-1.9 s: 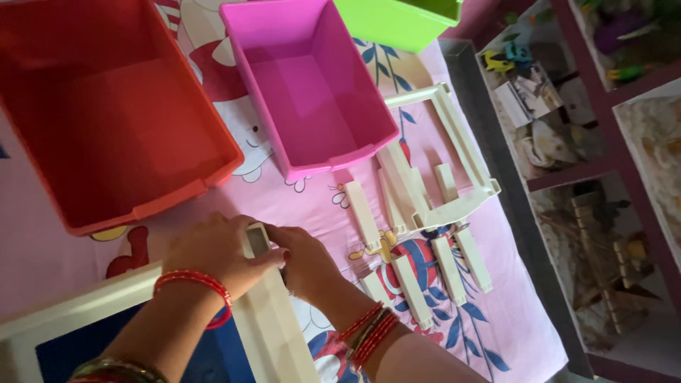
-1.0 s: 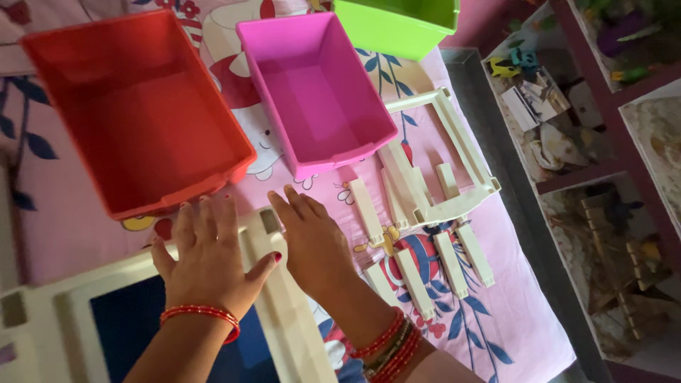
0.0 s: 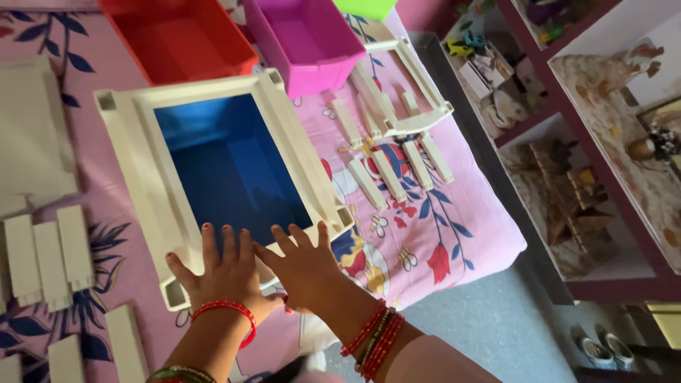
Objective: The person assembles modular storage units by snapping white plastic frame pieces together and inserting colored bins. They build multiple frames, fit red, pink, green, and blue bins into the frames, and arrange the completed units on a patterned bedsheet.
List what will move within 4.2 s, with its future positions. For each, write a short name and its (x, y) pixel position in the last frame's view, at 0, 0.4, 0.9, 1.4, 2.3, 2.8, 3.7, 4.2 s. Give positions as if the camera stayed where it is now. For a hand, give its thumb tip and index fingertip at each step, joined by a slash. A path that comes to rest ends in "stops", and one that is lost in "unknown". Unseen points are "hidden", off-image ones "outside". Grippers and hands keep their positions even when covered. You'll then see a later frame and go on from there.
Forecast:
white plastic frame: (226, 183) (226, 191) (226, 201) (233, 215) (229, 228) (233, 220) (391, 195) (412, 183)
left hand: (281, 307)/(242, 232) (258, 301)/(245, 263) (253, 320)/(243, 273) (275, 333)/(262, 298) (346, 307)/(322, 259) (341, 299)/(325, 255) (469, 291)/(466, 268) (474, 256)/(472, 237)
right hand: (291, 312)/(254, 244) (288, 276)/(261, 253) (305, 312)/(264, 271) (352, 291)/(338, 248) (343, 296)/(349, 278) (374, 276)/(399, 206) (498, 295)/(498, 267) (494, 257)/(499, 238)

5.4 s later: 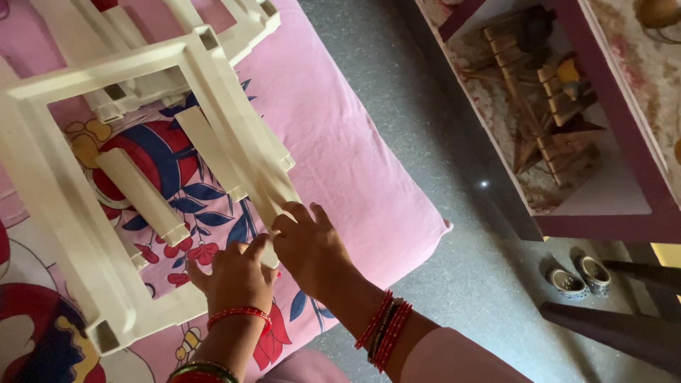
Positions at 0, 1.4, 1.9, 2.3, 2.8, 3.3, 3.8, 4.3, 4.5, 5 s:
white plastic frame: (144, 186) (164, 155) stops
left hand: (267, 270)/(268, 234) outside outside outside outside unknown
right hand: (294, 253)/(282, 241) outside outside outside outside unknown

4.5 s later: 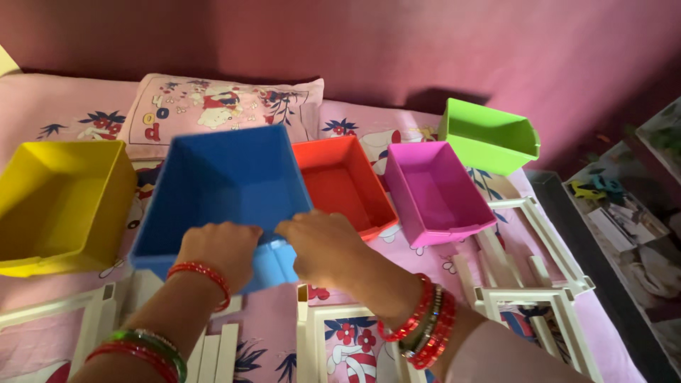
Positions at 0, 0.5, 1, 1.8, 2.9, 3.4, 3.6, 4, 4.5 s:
blue plastic bin: (223, 204) (239, 172) (243, 191) (239, 226) stops
white plastic frame: (362, 381) (362, 381) (362, 381) (362, 381) (362, 381) (362, 381) (362, 381) (371, 358) (359, 334)
left hand: (239, 254)/(255, 242) (253, 226)/(260, 220) (256, 237)/(259, 236) (266, 249)/(259, 217) (325, 380)/(299, 320) (328, 380)/(296, 331) (332, 371)/(292, 329) (342, 361)/(299, 325) (326, 324)/(291, 287)
right hand: (308, 259)/(287, 237) (301, 227)/(290, 217) (292, 231)/(284, 227) (290, 240)/(272, 214) outside/(322, 324) (361, 376)/(338, 328) (361, 348)/(340, 309) (359, 333)/(334, 304) (354, 310)/(326, 271)

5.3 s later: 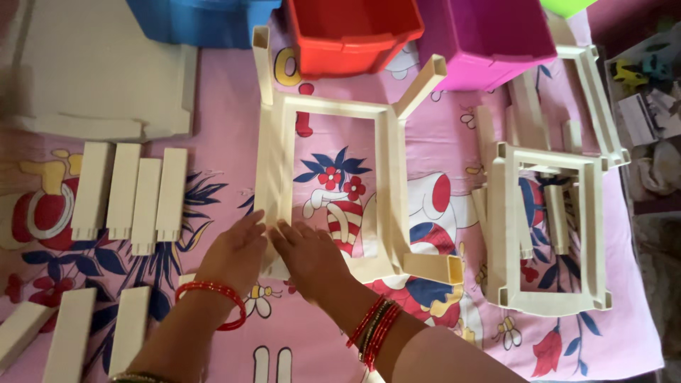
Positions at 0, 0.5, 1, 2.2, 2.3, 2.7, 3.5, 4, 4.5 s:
white plastic frame: (332, 186) (332, 193) (335, 189) (312, 187) (312, 187) (312, 187) (312, 187) (312, 187) (326, 175)
white plastic leg post: hidden (243, 280) (251, 283) (334, 217) (368, 222) (454, 204) (439, 191) (436, 176) (457, 180)
white plastic leg post: (420, 87) (420, 87) (420, 87) (420, 87) (420, 87) (420, 87) (420, 87) (420, 87) (430, 111)
left hand: (265, 233)/(266, 207) (272, 243)/(272, 255) (294, 258)/(280, 254) (335, 172)/(331, 181) (366, 163)/(359, 180) (425, 157)/(411, 178) (436, 159)/(409, 165) (429, 164)/(402, 171) (423, 138)/(400, 98)
right hand: (295, 277)/(274, 231) (276, 272)/(269, 259) (284, 263)/(282, 265) (360, 214)/(328, 220) (349, 218)/(339, 231) (429, 203)/(417, 191) (427, 200)/(425, 191) (427, 192)/(423, 188) (397, 165)/(412, 136)

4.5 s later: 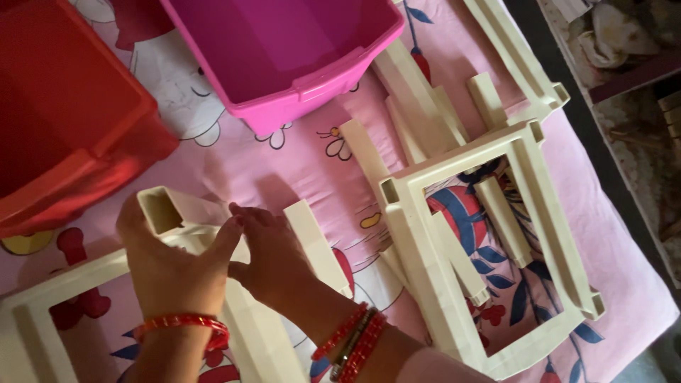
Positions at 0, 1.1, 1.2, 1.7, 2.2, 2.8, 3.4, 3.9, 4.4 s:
white plastic frame: (138, 319) (175, 329) (173, 307) (173, 307) (173, 307) (173, 307) (173, 307) (173, 307) (149, 376)
white plastic leg post: (183, 213) (137, 196) (144, 184) (246, 173) (245, 179) (237, 167) stops
left hand: (234, 222)/(145, 191) (218, 194)/(191, 167) (212, 195)/(180, 167) (250, 178)/(227, 155) (256, 207)/(248, 181) (224, 265)/(194, 221) outside outside outside
right hand: (226, 268)/(235, 204) (199, 279)/(218, 225) (227, 254)/(238, 220) (268, 191)/(261, 181) (268, 206)/(268, 189) (237, 284)/(237, 230) outside outside outside

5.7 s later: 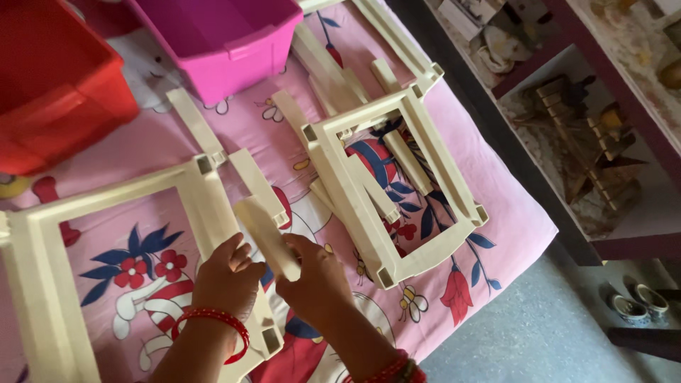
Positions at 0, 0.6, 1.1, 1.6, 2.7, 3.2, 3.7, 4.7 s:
white plastic frame: (133, 282) (133, 282) (133, 282) (133, 282) (163, 251) (129, 241) stops
white plastic leg post: (267, 238) (283, 222) (274, 222) (286, 238) stops
white plastic leg post: outside outside outside outside outside outside (143, 128) (269, 131)
left hand: (261, 266)/(240, 235) (286, 271)/(266, 230) (268, 265)/(237, 232) (101, 247)/outside (15, 200)/(20, 206) outside (145, 178)/(97, 152) (259, 196)/(222, 152)
right hand: (277, 277)/(283, 235) (302, 265)/(289, 230) (284, 259)/(268, 219) (103, 261)/(78, 213) (82, 260)/(53, 207) (35, 216)/(1, 162) (157, 175)/(181, 138) (274, 180)/(266, 149)

